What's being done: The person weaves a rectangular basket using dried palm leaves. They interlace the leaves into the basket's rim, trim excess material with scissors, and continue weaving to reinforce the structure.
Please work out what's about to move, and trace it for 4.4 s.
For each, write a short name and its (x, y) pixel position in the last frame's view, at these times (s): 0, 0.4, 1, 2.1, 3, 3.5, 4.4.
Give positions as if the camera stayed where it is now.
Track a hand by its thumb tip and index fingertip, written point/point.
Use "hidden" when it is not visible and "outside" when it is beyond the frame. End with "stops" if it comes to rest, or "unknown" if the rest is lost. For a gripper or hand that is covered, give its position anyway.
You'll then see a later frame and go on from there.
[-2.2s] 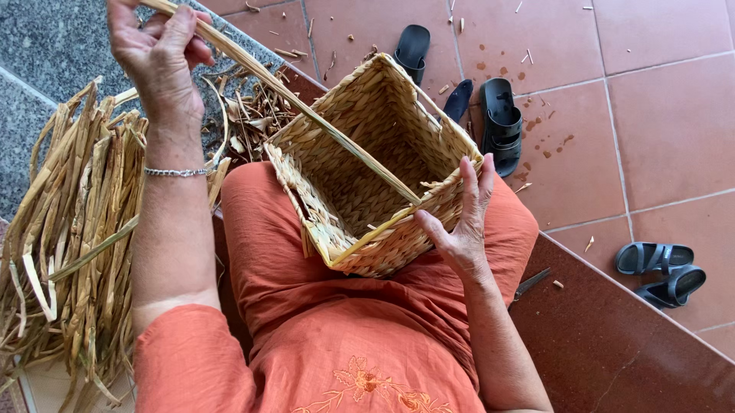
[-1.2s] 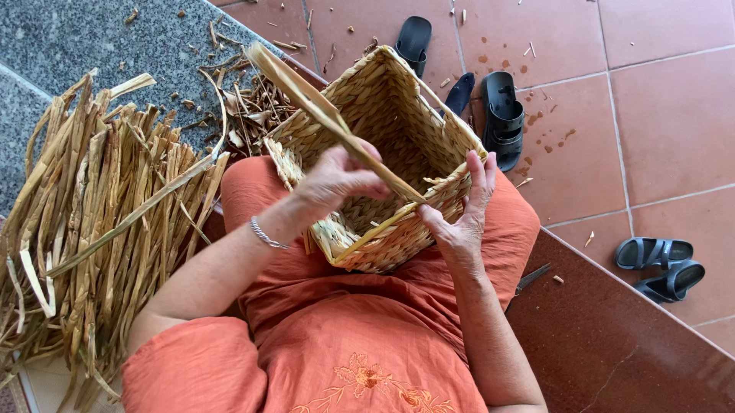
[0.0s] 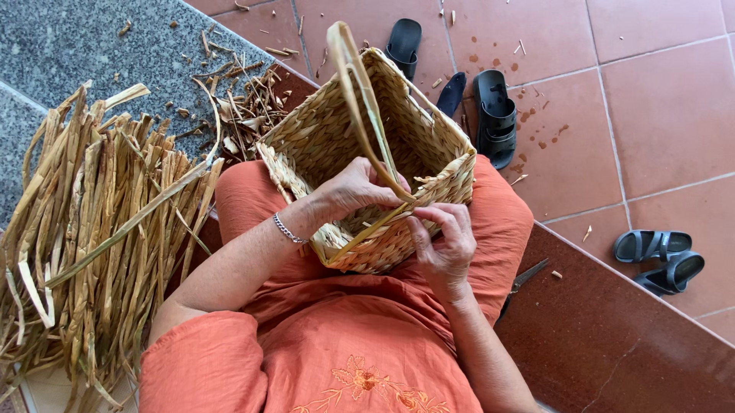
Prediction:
long dried palm leaf strip: (342, 46) (380, 49) (358, 65) (464, 300) (439, 287) (438, 288) (428, 293)
left hand: (403, 200)/(405, 191) (401, 195)/(406, 192) (404, 209)/(409, 179) (397, 200)/(393, 197) (401, 204)/(398, 191) (407, 202)/(410, 196) (397, 211)/(393, 210)
right hand: (413, 220)/(422, 214) (411, 209)/(418, 201) (422, 214)/(421, 217) (523, 401)/(534, 403) (403, 252)/(410, 261) (400, 258)/(406, 261) (408, 271)/(420, 287)

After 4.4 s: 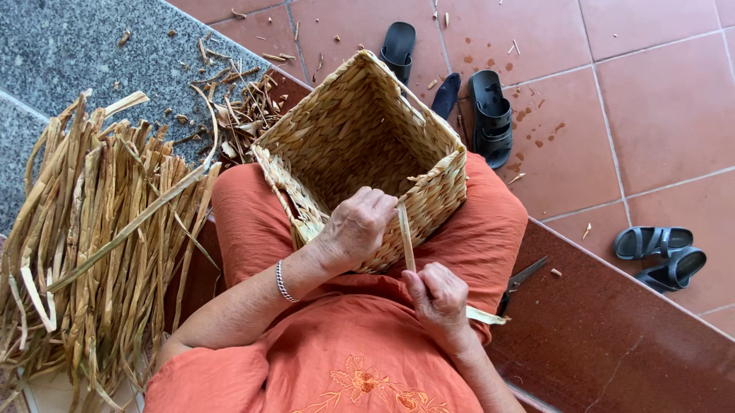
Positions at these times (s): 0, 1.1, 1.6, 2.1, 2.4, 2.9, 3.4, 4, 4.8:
long dried palm leaf strip: (427, 293) (340, 187) (271, 147) (234, 131) (260, 142) (223, 145) (273, 82) (313, 52) (393, 228)
left hand: (394, 212)/(390, 211) (321, 163)/(349, 170) (177, 112)/(182, 107) (179, 127)/(147, 96) (130, 100)/(125, 118) (371, 183)/(364, 171) (393, 200)/(383, 174) (395, 203)/(392, 183) (370, 171)/(373, 173)
right hand: (406, 272)/(419, 287) (408, 192)/(450, 138) (397, 205)/(464, 148) (403, 207)/(464, 149) (403, 208)/(467, 153) (398, 208)/(456, 161) (395, 210)/(412, 208) (394, 212)/(405, 205) (473, 310)/(479, 311)

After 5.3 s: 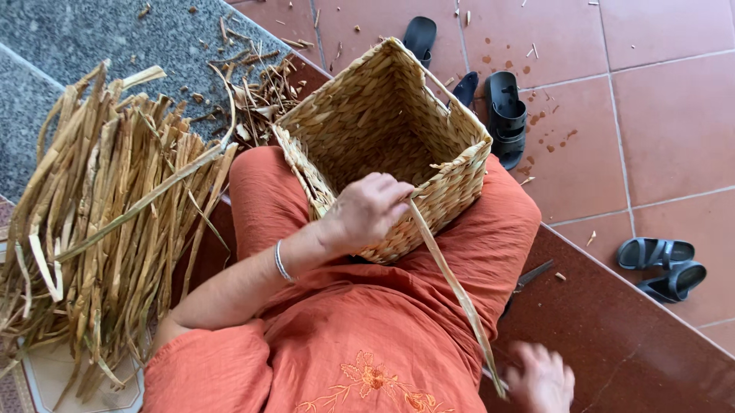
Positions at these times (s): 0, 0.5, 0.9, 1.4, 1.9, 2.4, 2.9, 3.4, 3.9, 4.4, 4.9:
long dried palm leaf strip: (457, 289) (419, 232) (397, 261) (371, 164) (286, 112) (270, 94) (275, 117) (265, 112) (352, 57) (372, 80) (460, 296)
left hand: (406, 204)/(409, 186) (393, 205)/(405, 175) (401, 213)/(409, 191) (337, 125)/(359, 140) (206, 47)/(209, 41) (202, 73)/(178, 27) (289, 95)/(291, 101) (386, 190)/(380, 173) (402, 205)/(407, 188) (391, 172)/(399, 176) (394, 201)/(405, 196)
right hand: (513, 372)/(515, 349) (409, 236)/(421, 248) (401, 266)/(401, 268) (409, 194)/(421, 179) (409, 227)/(407, 211) (416, 220)/(408, 206) (411, 223)/(405, 205) (412, 226)/(406, 203) (401, 215)/(414, 205) (426, 242)/(430, 245) (523, 394)/(529, 397)

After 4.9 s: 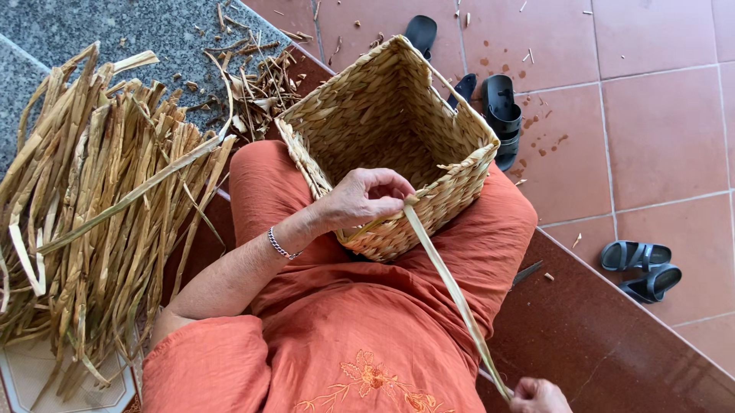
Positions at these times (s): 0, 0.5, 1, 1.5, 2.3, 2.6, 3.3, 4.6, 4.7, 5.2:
rectangular woven basket: (387, 147) (401, 146) (394, 147) (396, 144) (393, 146) (391, 147) (394, 150) stops
long dried palm leaf strip: (459, 301) (434, 233) (436, 299) (399, 232) (275, 114) (263, 116) (266, 170) (282, 139) (284, 136) (415, 244)
left hand: (402, 203)/(413, 198) (405, 208)/(415, 181) (404, 208)/(409, 189) (378, 163)/(390, 164) (207, 68)/(153, 52) (215, 107)/(193, 62) (378, 200)/(377, 192) (395, 212)/(395, 203) (393, 209)/(395, 205) (393, 215)/(399, 204)
right hand: (514, 400)/(520, 402) (433, 238)/(435, 243) (397, 258)/(406, 272) (434, 201)/(435, 181) (411, 227)/(407, 208) (405, 234)/(400, 213) (408, 236)/(400, 217) (394, 224)/(404, 219) (397, 221)/(406, 223) (482, 310)/(487, 315)

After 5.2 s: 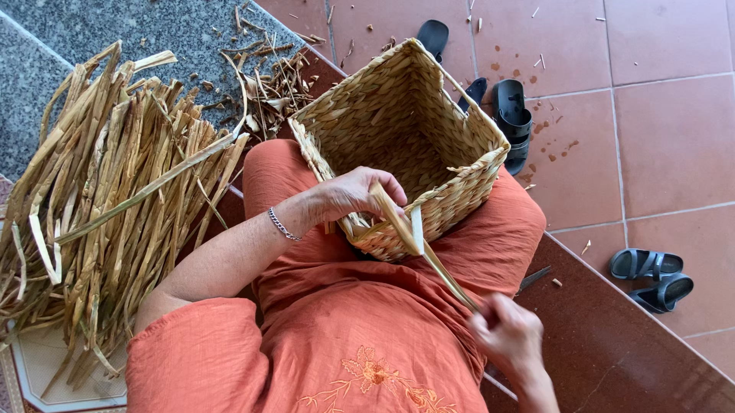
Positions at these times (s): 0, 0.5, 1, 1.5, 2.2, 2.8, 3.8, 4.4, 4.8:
rectangular woven basket: (400, 148) (400, 147) (404, 143) (399, 149) (396, 127) (389, 144) (397, 146) stops
long dried palm leaf strip: (416, 243) (463, 292) (455, 297) (442, 302) (449, 261) (421, 240) stops
black-handled metal scissors: (528, 281) (528, 281) (528, 281) (528, 281) (528, 281) (528, 281) (614, 268) (481, 248) (466, 208)
left hand: (394, 213)/(401, 202) (395, 215)/(389, 207) (401, 206)/(392, 209) (396, 206)/(393, 202) (425, 210)/(424, 203) (464, 157)/(470, 154) (475, 166)/(469, 169) stops
right hand: (482, 310)/(487, 316) (522, 361)/(523, 347) (402, 243)/(420, 260) (406, 265)/(406, 268) (456, 188)/(472, 164) (501, 302)/(513, 306) (654, 290)/(591, 266) (527, 249)/(465, 244) (504, 204)/(454, 210)

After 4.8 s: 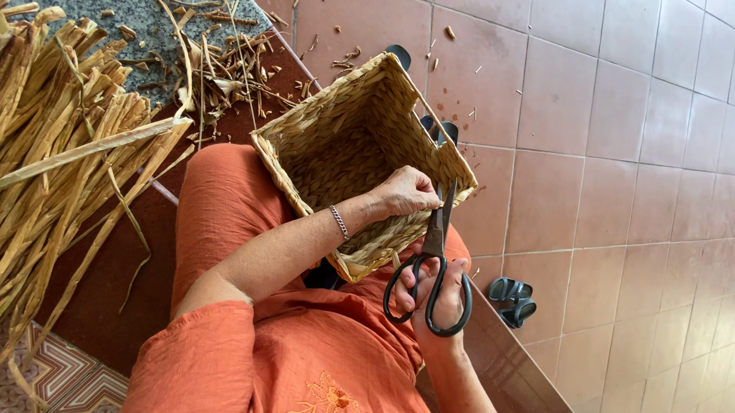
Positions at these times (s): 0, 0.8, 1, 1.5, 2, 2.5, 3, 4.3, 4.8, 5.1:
rectangular woven basket: (364, 164) (360, 167) (364, 172) (376, 171) (372, 171) (372, 175) (369, 166) (372, 184) (358, 183) (348, 176)
black-handled metal scissors: (433, 255) (496, 252) (500, 250) (449, 226) (441, 230) (439, 231) (438, 224) (447, 202) (432, 198) (435, 184)
left hand: (436, 203)/(427, 204) (400, 221)/(404, 218) (393, 227)/(396, 222) (395, 227)/(396, 224) (394, 225)/(392, 222) (398, 230)/(395, 226) (350, 173)/(370, 167) (292, 230)/(278, 186) (347, 223)/(338, 223) (336, 234)/(341, 231)
right hand: (468, 260)/(417, 250) (491, 284)/(505, 244) (503, 287)/(519, 241) (452, 269)/(469, 226) (455, 247)/(464, 234) (458, 254)/(467, 233) (435, 248)/(455, 228) (433, 222)/(445, 204) (406, 214)/(436, 197) (423, 202)/(437, 182)

